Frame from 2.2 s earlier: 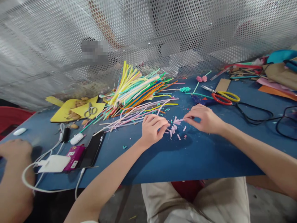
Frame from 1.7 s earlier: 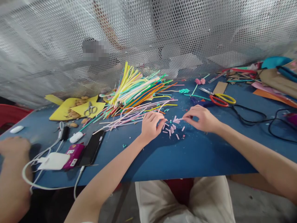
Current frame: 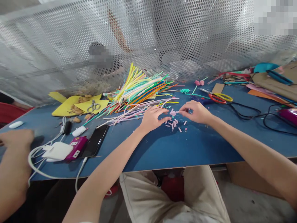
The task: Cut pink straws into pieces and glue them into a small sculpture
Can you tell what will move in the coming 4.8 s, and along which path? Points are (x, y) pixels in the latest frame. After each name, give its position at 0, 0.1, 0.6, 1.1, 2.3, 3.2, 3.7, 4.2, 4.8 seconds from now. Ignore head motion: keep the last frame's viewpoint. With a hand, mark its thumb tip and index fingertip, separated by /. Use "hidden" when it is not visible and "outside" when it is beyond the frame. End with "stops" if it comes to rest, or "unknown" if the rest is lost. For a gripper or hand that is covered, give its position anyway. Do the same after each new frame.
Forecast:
right hand: (180, 113)/(180, 113) (181, 112)/(180, 113) (178, 114)/(177, 111) (186, 103)/(185, 104) (180, 119)/(180, 119) (181, 115)/(177, 108) (180, 115)/(177, 109) (176, 116)/(175, 116) (176, 115)/(178, 116)

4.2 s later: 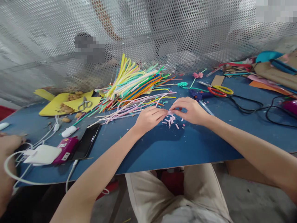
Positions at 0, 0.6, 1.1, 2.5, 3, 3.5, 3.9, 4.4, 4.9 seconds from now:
pink straw sculpture with stem: (170, 113) (170, 112) (170, 112) (168, 106) (170, 110) (174, 117) stops
dark blue hot glue gun: (196, 95) (196, 95) (196, 95) (196, 95) (196, 95) (196, 95) (198, 95) (198, 95) (203, 75)
left hand: (166, 116)/(167, 114) (166, 116)/(167, 114) (165, 117)/(168, 114) (161, 109)/(161, 107) (164, 111)/(163, 111) (168, 117)/(167, 114) (167, 116)/(167, 116) stops
right hand: (172, 112)/(171, 112) (173, 112)/(174, 113) (173, 112)/(174, 114) (172, 123)/(167, 121) (171, 120)/(170, 122) (173, 115)/(175, 113) (184, 101)/(182, 101) (205, 98)/(198, 94) (201, 86)/(203, 80)

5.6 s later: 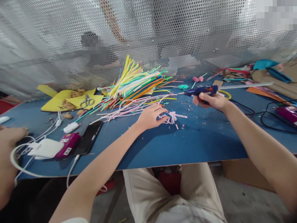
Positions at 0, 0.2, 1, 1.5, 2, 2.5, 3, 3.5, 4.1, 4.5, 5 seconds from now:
pink straw sculpture with stem: (174, 115) (173, 115) (173, 112) (174, 113) (173, 112) (172, 113) (173, 113) (173, 113) (168, 106) stops
dark blue hot glue gun: (200, 90) (198, 94) (198, 99) (195, 103) (194, 105) (194, 104) (195, 104) (194, 103) (199, 98) (195, 98) (197, 95)
left hand: (168, 118)/(168, 112) (166, 115)/(169, 112) (165, 114)/(168, 112) (166, 116)/(169, 113) (165, 116)/(169, 113) (164, 116)/(169, 113) (165, 117)/(169, 114) (165, 116)/(169, 113) (161, 110)/(163, 108) (161, 110)/(163, 108) (162, 109)/(165, 105)

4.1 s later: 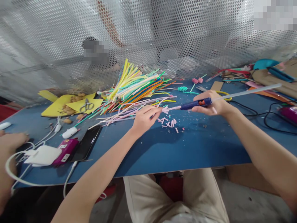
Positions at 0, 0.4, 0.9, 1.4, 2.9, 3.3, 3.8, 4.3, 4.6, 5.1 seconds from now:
left hand: (160, 113)/(163, 112) (161, 113)/(163, 112) (161, 112)/(164, 108) (163, 114)/(164, 112) (166, 117)/(167, 114) (165, 117)/(167, 114) stops
right hand: (191, 110)/(202, 110) (191, 106)/(194, 100) (198, 99)/(196, 96) (191, 122)/(192, 121) (175, 114)/(175, 104) (175, 115)/(172, 104) (176, 115)/(172, 105) (176, 115)/(172, 106) (176, 114)/(172, 105) (181, 108)/(179, 105)

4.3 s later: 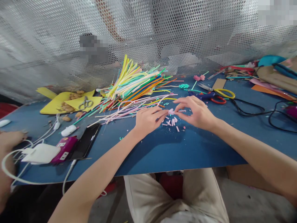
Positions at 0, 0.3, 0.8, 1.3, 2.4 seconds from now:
pink straw sculpture with stem: (172, 111) (172, 112) (171, 110) (168, 107) (169, 109)
left hand: (166, 115)/(168, 112) (166, 115)/(168, 112) (165, 114)/(166, 111) (162, 110)/(163, 108) (165, 112)/(166, 110)
right hand: (177, 113)/(174, 104) (177, 112)/(174, 103) (182, 106)/(181, 103) (181, 105)/(180, 105) (179, 108)/(177, 108)

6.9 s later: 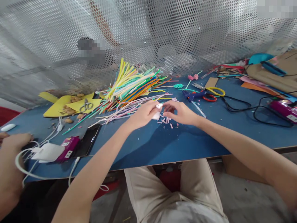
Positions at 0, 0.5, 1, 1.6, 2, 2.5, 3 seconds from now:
white earbud case: (157, 113) (164, 105) (171, 100) (167, 106) stops
white earbud: hidden (161, 101) (151, 97) (163, 108) (162, 109) (162, 106) hidden
left hand: (159, 108)/(159, 111) (161, 102)/(164, 101) (154, 99)/(155, 107) (161, 110)/(160, 112) (162, 112)/(158, 111) (161, 109)/(164, 105) (165, 113)/(165, 100)
right hand: (164, 114)/(163, 108) (163, 112)/(166, 108) (169, 103)/(168, 100) (163, 114)/(165, 107) (163, 114)/(166, 108) (164, 113)/(167, 107) (165, 112)/(165, 106)

